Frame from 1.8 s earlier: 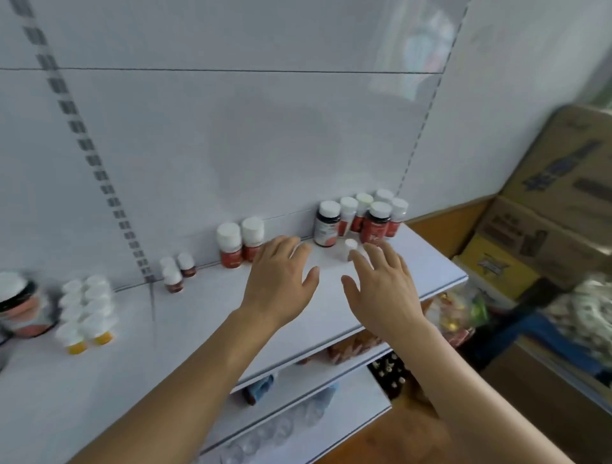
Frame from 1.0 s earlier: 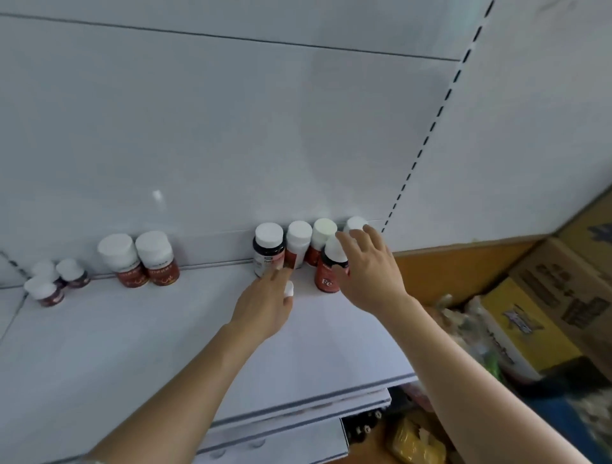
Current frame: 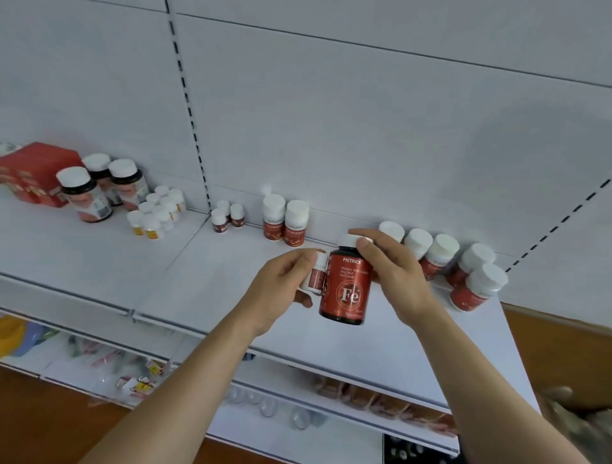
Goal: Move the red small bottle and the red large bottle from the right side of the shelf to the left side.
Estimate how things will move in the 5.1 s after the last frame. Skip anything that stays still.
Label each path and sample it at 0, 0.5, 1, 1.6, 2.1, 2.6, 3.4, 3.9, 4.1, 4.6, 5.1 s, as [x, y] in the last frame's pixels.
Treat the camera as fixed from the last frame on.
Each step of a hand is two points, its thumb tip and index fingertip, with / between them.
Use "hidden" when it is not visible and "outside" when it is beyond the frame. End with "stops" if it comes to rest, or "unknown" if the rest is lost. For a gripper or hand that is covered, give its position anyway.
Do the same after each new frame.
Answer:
small white bottle with red label: [315, 274] [166, 269] [181, 240] [208, 221] [214, 237] [219, 231] [220, 219] [217, 215] [200, 202] [143, 199] hidden
large red Fe bottle with white cap: [347, 281] [228, 281] [240, 255] [247, 250] [249, 255] [250, 253] [249, 252] [251, 248] [237, 235] [88, 223] outside
left hand: [312, 252]/[327, 258] [186, 248]/[200, 245] [201, 229]/[208, 224] [223, 220]/[227, 215] [223, 240]/[229, 244] [226, 241]/[235, 227] [223, 225]/[225, 222] [222, 218]/[225, 210] [211, 203]/[214, 196] [40, 221]/[47, 213] outside
right hand: [358, 237]/[350, 233] [237, 240]/[236, 236] [248, 220]/[248, 216] [259, 217]/[258, 213] [263, 225]/[262, 220] [264, 224]/[262, 218] [262, 226]/[261, 218] [261, 222]/[261, 212] [246, 210]/[245, 198] [84, 205]/[86, 188] outside

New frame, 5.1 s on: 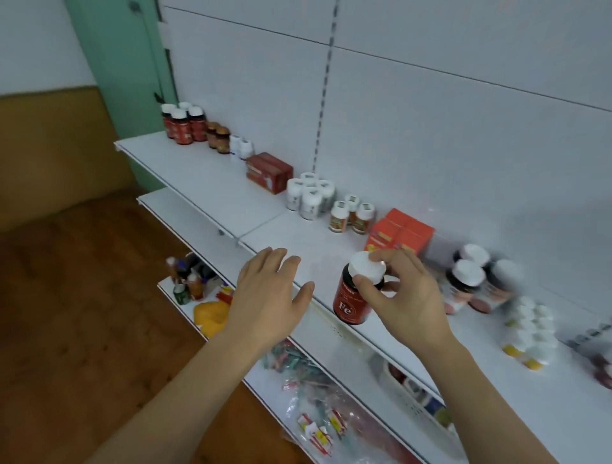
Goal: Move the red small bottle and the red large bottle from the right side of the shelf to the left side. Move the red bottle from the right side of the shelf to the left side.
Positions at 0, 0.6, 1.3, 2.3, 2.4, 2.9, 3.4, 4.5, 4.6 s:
large red Fe bottle with white cap: [357, 290] [205, 167] [147, 124] [148, 120] [148, 120] [153, 118] [153, 118] hidden hidden
left hand: [308, 281]/[293, 264] [170, 171]/[163, 159] [120, 121]/[122, 116] [128, 117]/[139, 114] [129, 115]/[139, 113] [132, 104]/[141, 100] [154, 134]/[174, 126] [539, 448]/[589, 433] outside
right hand: [359, 279]/[368, 259] [202, 162]/[212, 149] [146, 119]/[155, 111] [150, 117]/[155, 112] [150, 117]/[155, 112] [141, 113]/[159, 109] [147, 144]/[180, 149] outside outside

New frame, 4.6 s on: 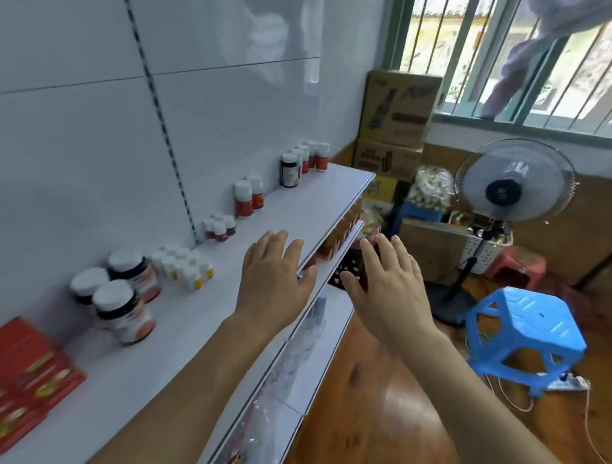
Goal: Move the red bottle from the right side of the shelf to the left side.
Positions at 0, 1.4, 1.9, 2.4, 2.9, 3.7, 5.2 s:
white bottle with red heartbeat label: [322, 157] [322, 157] [322, 153] [314, 149] [315, 150] [310, 153] [276, 207]
white bottle with red heartbeat label: [312, 152] [312, 152] [312, 152] [311, 154] [321, 148] [317, 148] [293, 190]
left hand: [311, 263]/[298, 237] [328, 145]/[320, 141] [331, 146]/[323, 144] [319, 135]/[306, 140] [319, 137]/[310, 141] [315, 141]/[307, 145] [284, 200]/[270, 198]
right hand: [346, 268]/[364, 239] [333, 148]/[329, 136] [326, 143]/[323, 140] [315, 149]/[306, 143] [322, 140]/[315, 133] [316, 137]/[310, 139] [295, 189]/[287, 172]

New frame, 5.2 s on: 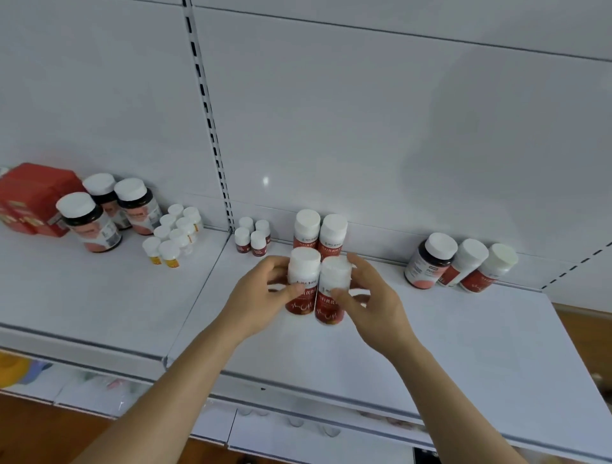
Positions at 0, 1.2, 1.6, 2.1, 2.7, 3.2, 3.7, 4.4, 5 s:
white bottle with red heartbeat label: [302, 280] [303, 251] [306, 247] stops
white bottle with red heartbeat label: [333, 289] [329, 258] [331, 256] stops
white bottle with red heartbeat label: [463, 262] [463, 262] [463, 262] [463, 262] [475, 259] [520, 274] [463, 284] [328, 302] [327, 298]
white bottle with red heartbeat label and cream cap: [489, 268] [489, 268] [489, 268] [489, 268] [488, 269] [547, 278] [498, 283] [374, 305] [367, 297]
left hand: [301, 286]/[294, 263] [308, 257]/[298, 227] [373, 241]/[367, 214] [469, 271]/[466, 253] [463, 269]/[459, 255] [521, 238]/[502, 226] [458, 240]/[453, 247] [328, 269]/[346, 270] [322, 253]/[344, 252]
right hand: [337, 290]/[343, 258] [337, 271]/[342, 240] [417, 276]/[423, 254] [514, 280]/[520, 252] [500, 274]/[505, 258] [563, 255]/[555, 241] [520, 252]/[504, 242] [391, 277]/[389, 262] [379, 266]/[382, 254]

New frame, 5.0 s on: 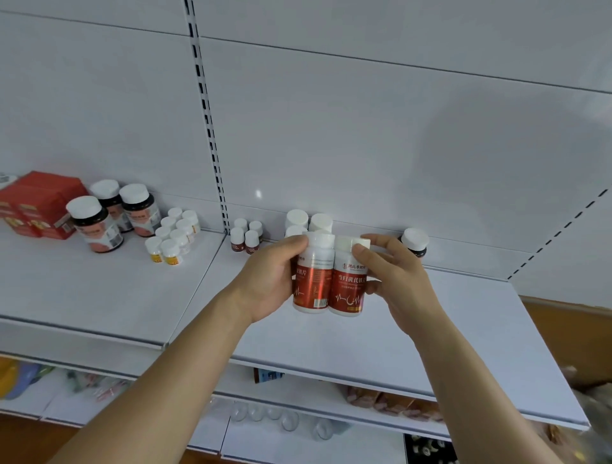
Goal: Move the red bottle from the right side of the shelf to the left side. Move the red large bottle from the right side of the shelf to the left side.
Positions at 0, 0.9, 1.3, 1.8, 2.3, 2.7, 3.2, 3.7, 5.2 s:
white bottle with red heartbeat label: [313, 273] [277, 278] [275, 283] [280, 262] [277, 260] [313, 260] stops
white bottle with red heartbeat label and cream cap: [348, 276] [316, 281] [312, 291] [313, 271] stops
dark bottle with pink and white label: [413, 244] [413, 244] [413, 244] [413, 244] [413, 244] [413, 244] [405, 254] [404, 257] [101, 231]
left hand: [309, 238]/[328, 239] [289, 258]/[290, 247] [291, 284]/[290, 258] [294, 266]/[288, 244] [293, 262]/[283, 233] [326, 247]/[321, 231] [378, 258]/[359, 241] [374, 252]/[359, 243] [32, 263]/[31, 247]
right hand: [357, 247]/[359, 239] [324, 253]/[327, 241] [315, 282]/[316, 264] [318, 266]/[326, 248] [321, 267]/[333, 246] [384, 271]/[395, 253] [411, 255]/[415, 237] [416, 238]/[412, 227] [100, 225]/[110, 208]

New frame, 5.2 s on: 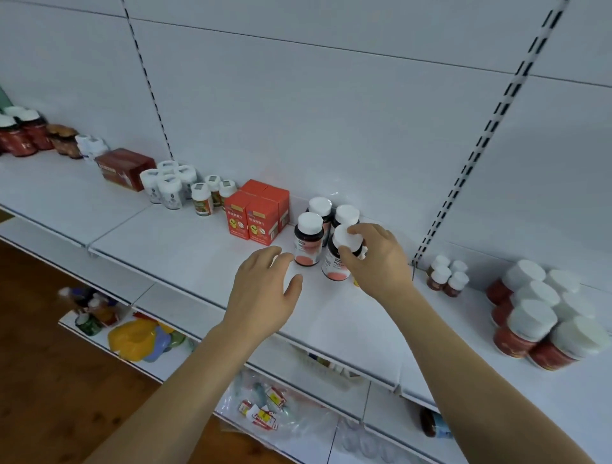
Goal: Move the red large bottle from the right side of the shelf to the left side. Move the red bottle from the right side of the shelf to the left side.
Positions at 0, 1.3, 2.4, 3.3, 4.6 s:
left hand: [294, 278]/[286, 260] [295, 243]/[296, 232] [536, 277]/[520, 265] [523, 274]/[542, 273] [549, 347]/[550, 274]
right hand: [345, 250]/[351, 233] [338, 246]/[347, 229] outside [604, 296]/[555, 282] [552, 353]/[569, 275]

